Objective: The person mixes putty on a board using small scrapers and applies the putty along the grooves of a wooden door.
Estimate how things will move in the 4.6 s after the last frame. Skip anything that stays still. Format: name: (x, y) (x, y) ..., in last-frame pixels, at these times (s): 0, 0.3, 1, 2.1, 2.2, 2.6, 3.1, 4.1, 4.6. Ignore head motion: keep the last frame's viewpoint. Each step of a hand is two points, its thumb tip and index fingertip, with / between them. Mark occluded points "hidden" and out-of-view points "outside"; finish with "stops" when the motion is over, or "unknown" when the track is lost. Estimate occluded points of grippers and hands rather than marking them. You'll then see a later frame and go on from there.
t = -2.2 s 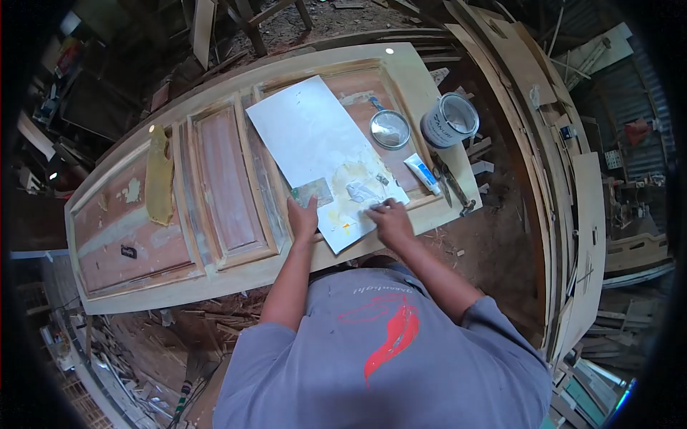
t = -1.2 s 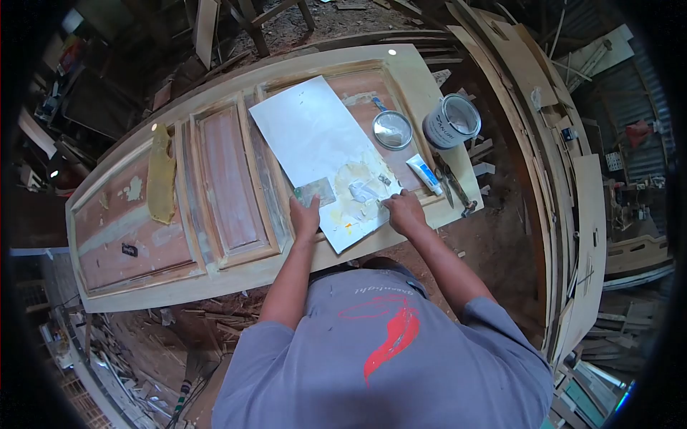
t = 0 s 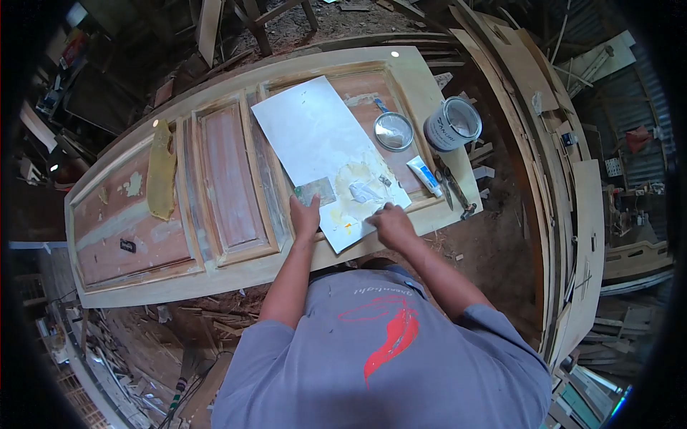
putty knife with dark handle: (377, 216) (385, 213) (381, 202) (376, 208) (381, 206) (381, 214) (380, 207) (386, 203) (390, 214)
right hand: (381, 226)/(370, 223) (392, 218)/(379, 217) (387, 211)/(376, 208) (379, 212)/(378, 211) (383, 207)/(379, 202) (390, 224)/(379, 215) (389, 214)/(379, 215) (389, 206)/(384, 198) (400, 222)/(387, 217)

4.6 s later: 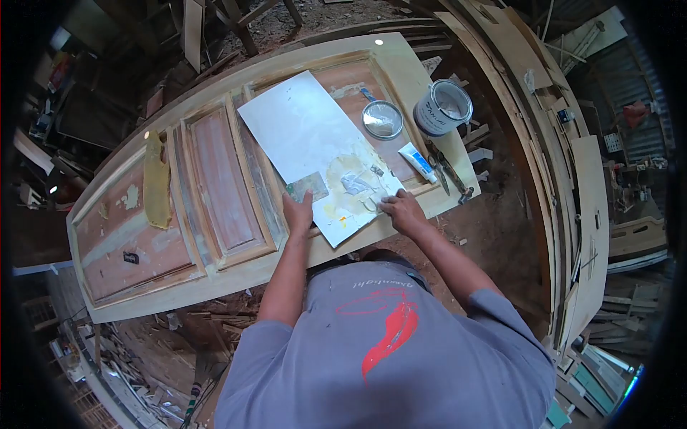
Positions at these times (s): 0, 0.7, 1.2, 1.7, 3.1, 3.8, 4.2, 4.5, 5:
wide metal scraper with green grip: (307, 190) (307, 189) (307, 190) (303, 200) (338, 199) (339, 200) (353, 200) (351, 193) (362, 191)
putty knife with dark handle: (383, 204) (377, 191) (381, 199) (386, 207) (388, 193) (405, 210) (391, 203) (395, 199) (396, 174)
left hand: (309, 190)/(292, 192) (309, 189)/(294, 191) (309, 191)/(293, 192) (304, 201)/(288, 199) (339, 202)/(332, 189) (337, 202)/(333, 190) (358, 201)/(360, 186) (345, 193)/(347, 176) (355, 189)/(364, 172)
right hand: (394, 211)/(381, 207) (382, 200)/(371, 194) (388, 202)/(376, 202) (394, 218)/(382, 221) (397, 198)/(386, 190) (408, 219)/(399, 208) (396, 212)/(388, 202) (405, 207)/(396, 196) (406, 180)/(397, 166)

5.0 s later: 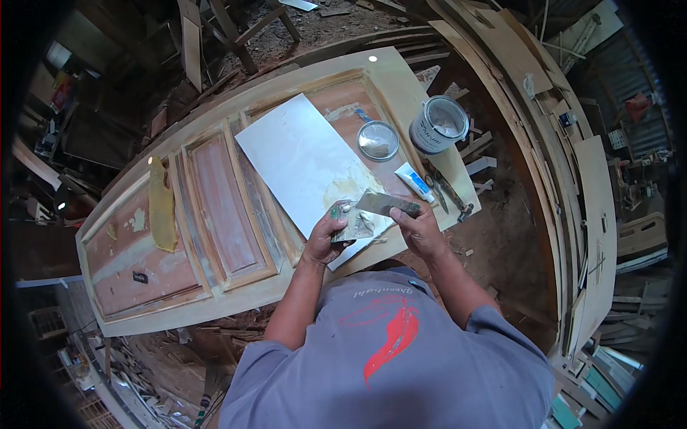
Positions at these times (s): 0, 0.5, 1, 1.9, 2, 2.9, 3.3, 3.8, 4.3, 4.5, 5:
wide metal scraper with green grip: (352, 222) (347, 212) (341, 216) (283, 260) (284, 267) (253, 265) (273, 264) (267, 296) (213, 327) (191, 342) (172, 357)
putty knife with dark handle: (385, 204) (408, 192) (374, 202) (346, 198) (332, 210) (398, 216) (389, 212) (389, 212) (389, 212) (389, 212) hidden
small narrow scraper: (373, 193) (373, 193) (373, 193) (373, 193) (373, 193) (373, 193) (373, 193) (373, 193) (253, 263) (196, 335) (170, 361)
left hand: (345, 221)/(355, 202) (338, 217)/(339, 197) (332, 216)/(343, 196) (279, 272)/(261, 251) (277, 278)/(260, 256) (248, 274)/(245, 260) (272, 276)/(266, 263) (268, 307)/(260, 297) (218, 336)/(213, 325) (198, 350)/(194, 341) (183, 363)/(172, 357)
right hand: (393, 212)/(385, 198) (411, 202)/(406, 189) (383, 216)/(375, 205) (356, 207)/(343, 196) (344, 211)/(328, 206) (399, 218)/(402, 208) (386, 199)/(388, 189) (377, 196)/(380, 190) (256, 266)/(253, 262) (197, 337)/(193, 332) (170, 366)/(169, 361)

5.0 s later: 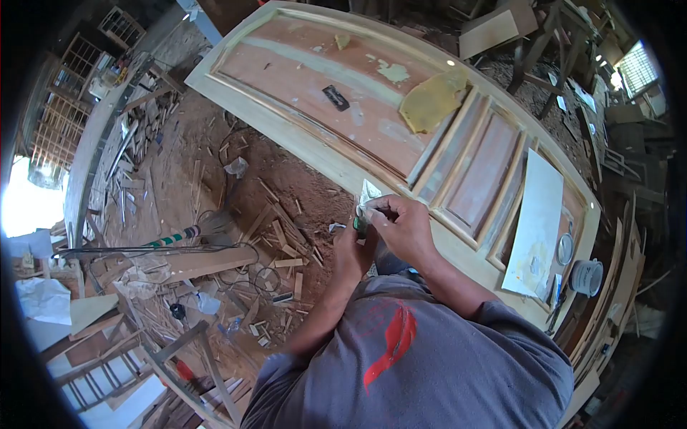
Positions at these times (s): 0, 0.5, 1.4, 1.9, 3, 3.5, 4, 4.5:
wide metal scraper with green grip: (366, 205) (310, 141) (350, 96) (342, 98) (345, 95) stops
small narrow scraper: (377, 210) (411, 152) (406, 177) (391, 169) (398, 175) (397, 173) (397, 172) (395, 167)
left hand: (373, 226)/(365, 205) (304, 148)/(307, 144) (341, 94)/(348, 97) (333, 95)/(341, 98) (337, 91)/(343, 95) (336, 92)/(343, 96) (336, 89)/(343, 93) (333, 87)/(341, 91)
right hand: (373, 215)/(371, 207) (411, 153)/(412, 148) (403, 175)/(407, 178) (386, 166)/(390, 167) (396, 168)/(400, 173) (396, 172)/(400, 173) (396, 169)/(401, 171) (392, 163)/(395, 167)

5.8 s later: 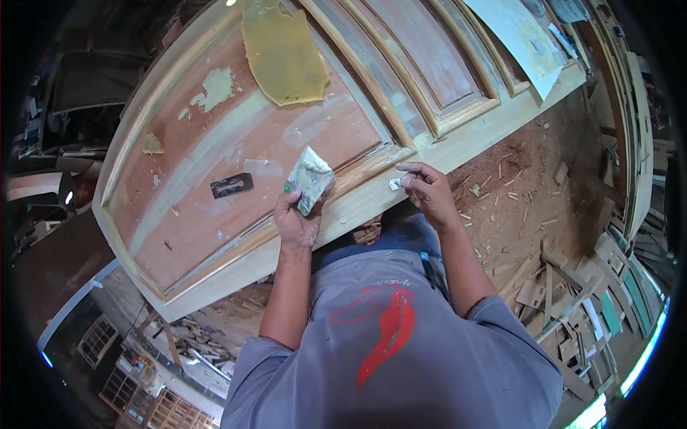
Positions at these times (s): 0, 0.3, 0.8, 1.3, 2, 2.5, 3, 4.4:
wide metal scraper with green grip: (308, 180) (328, 161) (328, 163) (328, 162) (319, 173) (322, 188) (318, 180) (249, 202)
small narrow scraper: (398, 183) (423, 174) (428, 168) (423, 168) (414, 156) (354, 162) (359, 164) (389, 151)
left hand: (294, 191)/(306, 165) (318, 173)/(322, 153) (320, 175)/(320, 155) (321, 175)/(320, 157) (311, 189)/(308, 174) (317, 201)/(310, 182) (311, 190)/(308, 176) (242, 210)/(248, 194)
right hand: (404, 181)/(398, 167) (428, 172)/(422, 159) (434, 163)/(426, 152) (429, 164)/(420, 153) (412, 160)/(408, 146) (368, 161)/(357, 156) (373, 173)/(361, 169) (386, 154)/(390, 146)

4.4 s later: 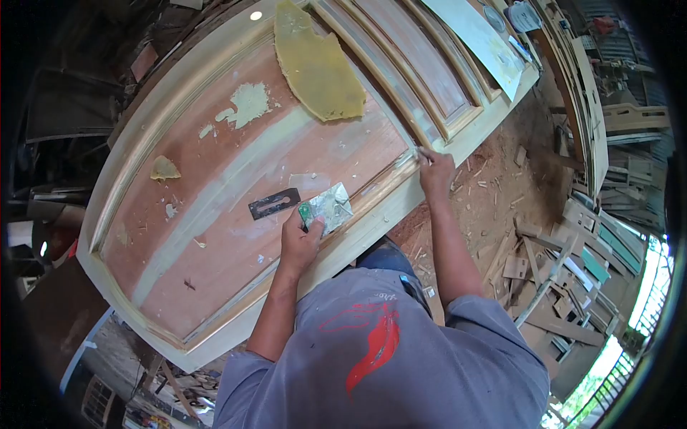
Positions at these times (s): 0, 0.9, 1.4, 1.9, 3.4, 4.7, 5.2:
small narrow scraper: (422, 154) (393, 173) (412, 157) (418, 150) (418, 162) (418, 162) (419, 154)
right hand: (420, 157)/(422, 151) (391, 175)/(394, 169) (410, 156)/(411, 154) (418, 152)/(420, 147) (417, 162)/(417, 156) (415, 162)/(415, 156) (425, 152)/(418, 152)

